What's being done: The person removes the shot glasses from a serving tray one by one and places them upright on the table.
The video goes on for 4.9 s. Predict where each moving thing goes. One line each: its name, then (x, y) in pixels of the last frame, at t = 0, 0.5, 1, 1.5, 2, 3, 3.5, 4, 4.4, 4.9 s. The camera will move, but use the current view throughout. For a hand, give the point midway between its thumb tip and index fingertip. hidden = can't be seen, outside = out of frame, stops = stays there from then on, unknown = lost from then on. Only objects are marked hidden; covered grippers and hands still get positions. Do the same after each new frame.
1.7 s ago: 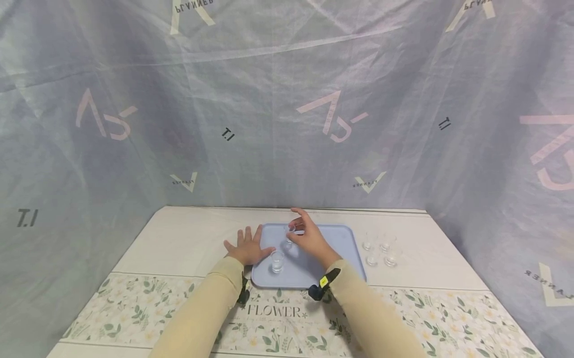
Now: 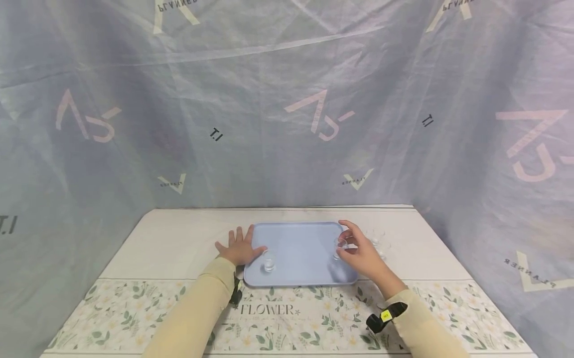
clear shot glass: (340, 250) (355, 258) (366, 261) (366, 264) stops
right hand: (339, 236) (358, 241) (370, 245) (369, 250) (367, 255) (376, 242) (348, 229) (298, 238) (274, 244) (269, 246)

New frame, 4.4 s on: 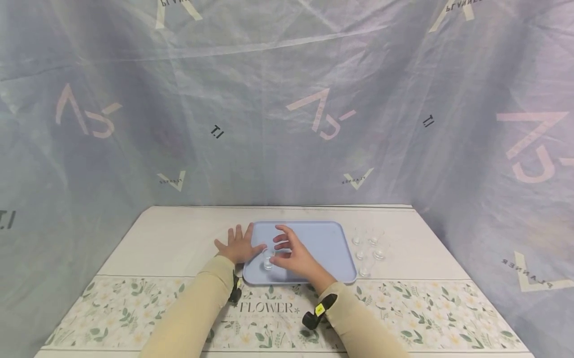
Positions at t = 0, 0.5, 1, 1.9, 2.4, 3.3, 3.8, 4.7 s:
clear shot glass: (268, 260) (269, 258) (274, 255) (318, 246) (352, 243) (386, 248) (387, 255) (384, 266)
right hand: (274, 242) (269, 245) (274, 238) (318, 232) (355, 229) (392, 234) (392, 242) (389, 251)

